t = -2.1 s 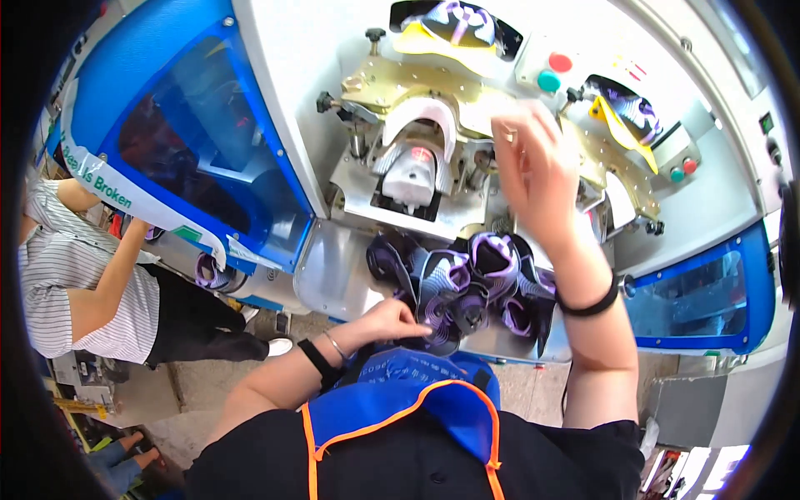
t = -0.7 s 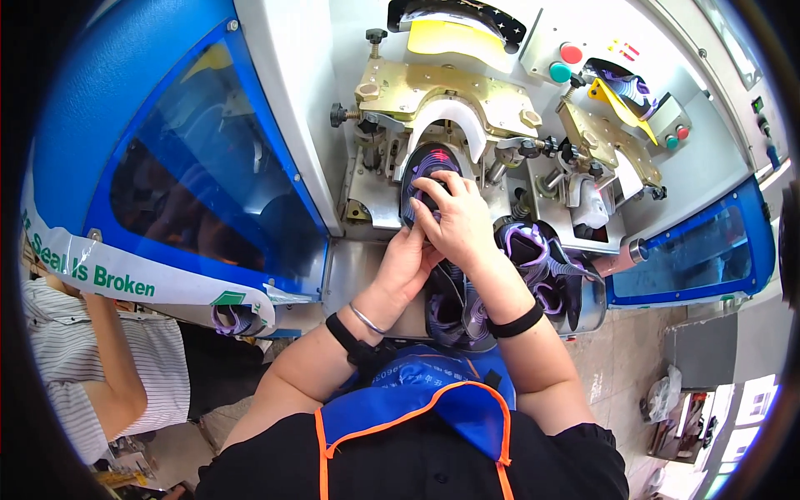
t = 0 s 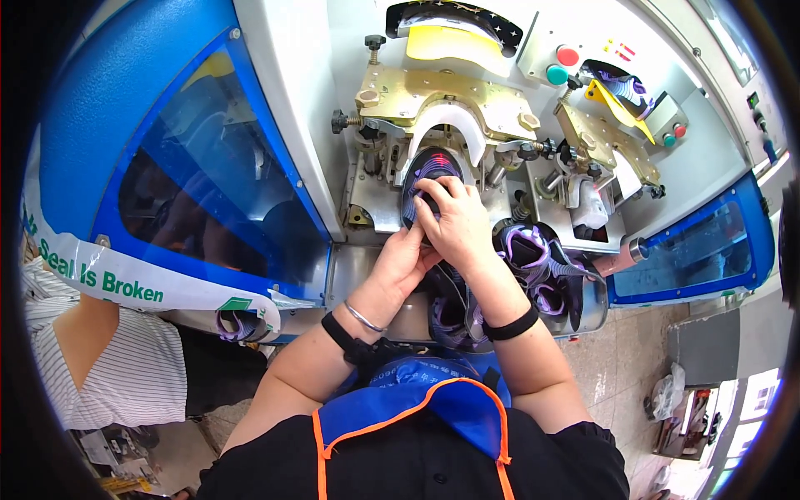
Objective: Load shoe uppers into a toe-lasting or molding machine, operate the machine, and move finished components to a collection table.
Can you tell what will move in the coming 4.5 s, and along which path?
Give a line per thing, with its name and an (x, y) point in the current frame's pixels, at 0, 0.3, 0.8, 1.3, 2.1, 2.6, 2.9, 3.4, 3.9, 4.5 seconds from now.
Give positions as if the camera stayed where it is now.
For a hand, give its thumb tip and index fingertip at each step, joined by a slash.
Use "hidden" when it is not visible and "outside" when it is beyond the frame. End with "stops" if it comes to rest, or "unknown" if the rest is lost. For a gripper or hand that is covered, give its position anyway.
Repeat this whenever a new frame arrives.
black and purple shoe upper: (452, 309) (452, 309) (452, 309) (452, 309) (479, 289) (535, 305) (504, 234) (453, 27) (476, 32) (369, 243)
left hand: (419, 209)/(437, 215) (419, 208)/(435, 214) (413, 211)/(428, 218) (408, 224)/(421, 227) (466, 272)/(452, 283) (517, 265)/(519, 273) (429, 228)/(468, 238) (365, 288)/(389, 295) (365, 289)/(386, 295) (368, 278)/(405, 254)
right hand: (421, 203)/(423, 186) (419, 202)/(423, 185) (415, 207)/(421, 188) (423, 225)/(428, 195) (689, 458)/(689, 476) (581, 309)/(563, 314) (586, 242)/(591, 222) (452, 38)/(474, 31) (474, 33)/(498, 41) (468, 60)/(460, 48)

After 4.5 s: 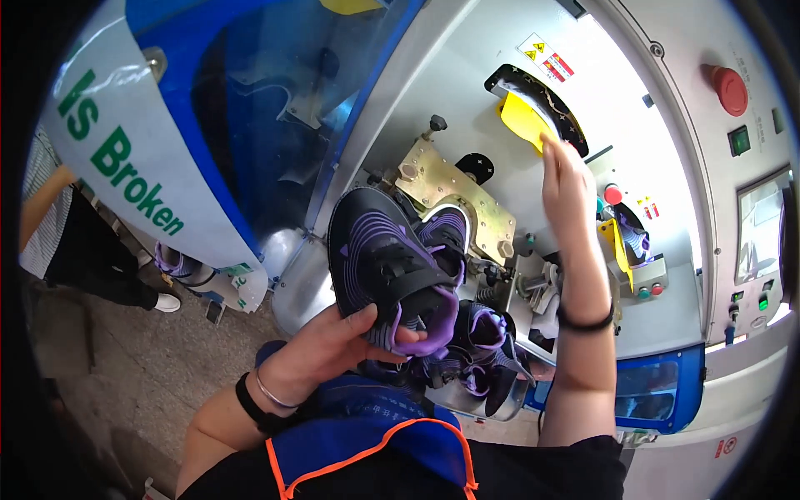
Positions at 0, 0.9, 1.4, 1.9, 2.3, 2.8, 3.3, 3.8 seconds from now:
black and purple shoe upper: (391, 271) (397, 322) (341, 316) (401, 320) (400, 328) (404, 341) (415, 356) (470, 348)
left hand: (373, 304)/(410, 296) (381, 355)/(409, 347) (326, 360)/(355, 349) (377, 356)/(402, 349) (371, 360)/(395, 353) (362, 398)/(391, 359) (381, 377)/(407, 366) (444, 376)/(455, 371)
right hand: (551, 159)/(550, 145) (581, 115)/(565, 110) (564, 88)/(557, 84) (590, 144)/(586, 137) (582, 124)/(578, 115) (460, 240)/(452, 242) (497, 255)/(501, 245) (436, 396)/(461, 374)

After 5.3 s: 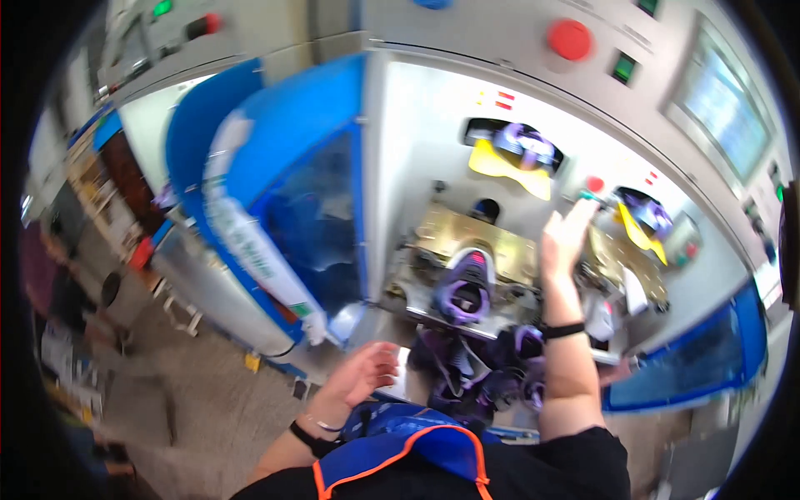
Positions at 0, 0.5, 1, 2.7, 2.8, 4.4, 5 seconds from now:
black and purple shoe upper: (645, 212) (645, 212) (645, 212) (616, 343) (614, 340) (608, 329) (604, 330)
left hand: (379, 344)/(397, 349) (437, 350)/(447, 359) (461, 374)/(467, 387) (597, 358)/(603, 366) (596, 353)/(601, 361) (597, 342)/(594, 354) (590, 348)/(586, 357)
right hand: (558, 214)/(587, 199) (577, 259)/(581, 232) (515, 387)/(516, 382) (614, 370)/(622, 361) (616, 363)/(625, 352) (602, 337)/(608, 328) (600, 342)/(608, 331)

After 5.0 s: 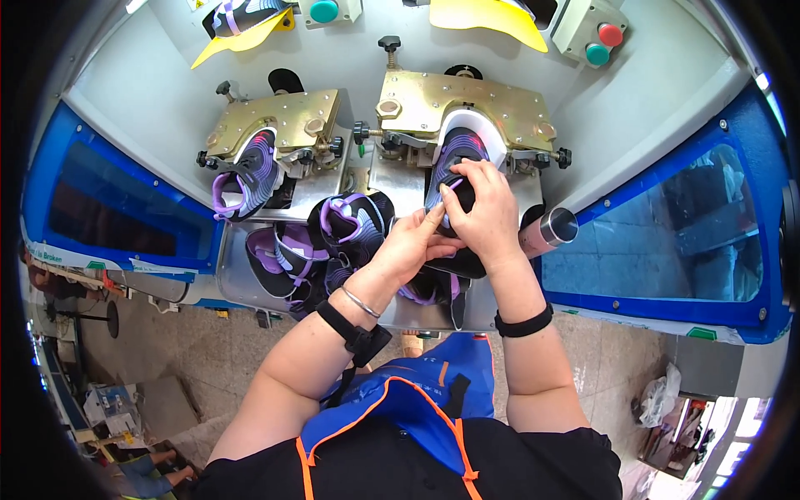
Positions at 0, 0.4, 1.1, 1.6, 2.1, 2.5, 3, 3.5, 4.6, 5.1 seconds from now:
black and purple shoe upper: (246, 176) (246, 176) (246, 176) (246, 176) (246, 176) (246, 176) (250, 177) (246, 165) (488, 303) (483, 282)
black and purple shoe upper: (351, 224) (351, 224) (334, 177) (356, 167) outside stops
black and purple shoe upper: (431, 286) (431, 286) (431, 286) (431, 286) (431, 286) (431, 286) (431, 286) (431, 286) (440, 256) (407, 268)
left hand: (439, 202)/(452, 215) (434, 227)/(442, 233) (296, 278)/(331, 255) (296, 192)/(351, 169) (239, 249)/(274, 242) (210, 290)/(228, 283) (257, 221)/(235, 199) (240, 181)/(222, 181) (426, 289)/(422, 281) (395, 317)/(405, 298)
right hand: (449, 190)/(460, 171) (448, 191)/(457, 172) (398, 237)/(386, 215) (410, 269)/(406, 246) outside (546, 44)/(584, 43) (474, 128)/(474, 105) (354, 303)/(345, 297) (502, 323)/(514, 299) (478, 309)/(507, 288)

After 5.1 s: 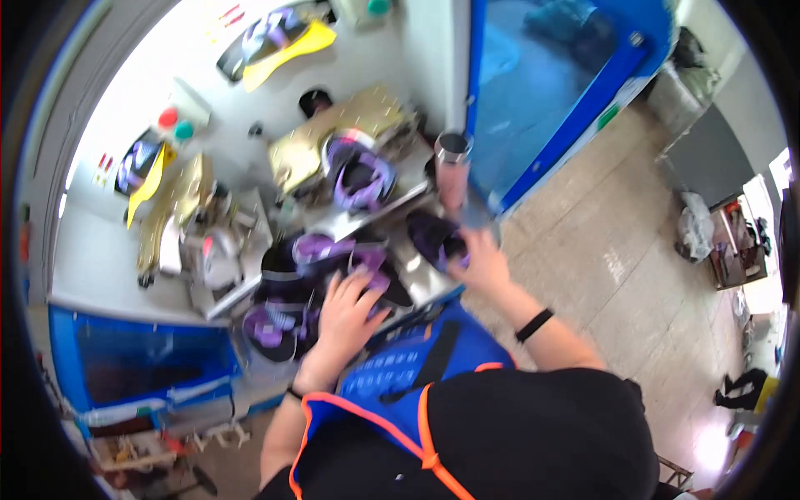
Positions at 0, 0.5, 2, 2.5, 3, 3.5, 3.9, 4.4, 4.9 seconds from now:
black and purple shoe upper: (138, 166) (138, 166) (138, 166) (138, 166) (138, 166) (138, 166) (138, 166) (138, 166) (180, 304)
black and purple shoe upper: (372, 272) (370, 289) stops
blue machine door with window: (556, 87) (556, 87) (556, 87) (500, 36) (491, 39) (508, 34) (518, 75) stops
left hand: (380, 314)/(375, 294) (315, 319)/(310, 320) (250, 326)/(242, 323) (261, 289)/(222, 282) (278, 296)/(249, 284) (283, 298)/(248, 287) (242, 312)/(213, 310) (230, 323)/(215, 314) (224, 345)/(231, 329)
right hand: (449, 264)/(461, 231) (390, 267)/(388, 249) (266, 309)/(252, 301) (568, 73)/(617, 57) (549, 98)/(590, 57) (554, 83)/(598, 61) (589, 116)/(632, 101) (143, 162)/(137, 154) (214, 334)/(204, 328)

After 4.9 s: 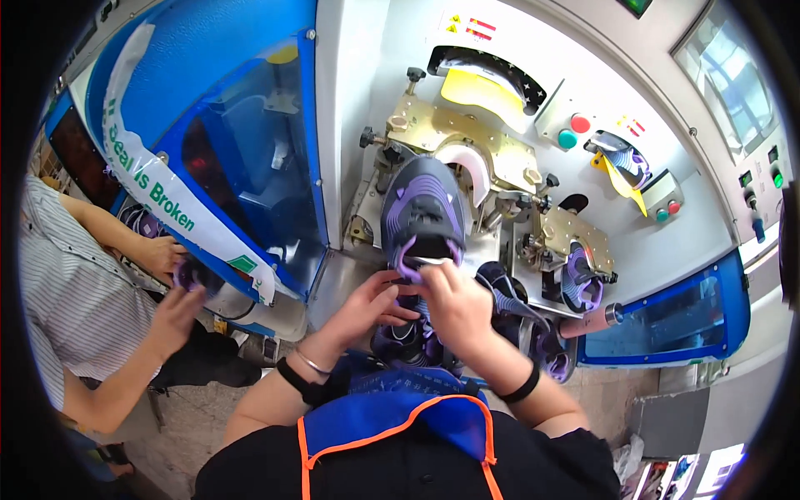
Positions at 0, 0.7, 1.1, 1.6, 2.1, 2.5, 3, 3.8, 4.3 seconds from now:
black and purple shoe upper: (502, 292) (502, 292) (502, 292) (502, 292) (502, 292) (502, 292) (516, 301) (500, 121) (494, 79)
left hand: (398, 287)/(405, 277) (418, 237)/(439, 233) (416, 237)/(438, 234) unknown
right hand: (426, 277)/(430, 266) (413, 235)/(424, 211) (422, 229)/(424, 214) (421, 233)/(422, 218) (415, 244)/(421, 223) (439, 270)/(451, 240) (525, 332)/(529, 325) (517, 188)/(526, 168) (521, 130)/(563, 121)

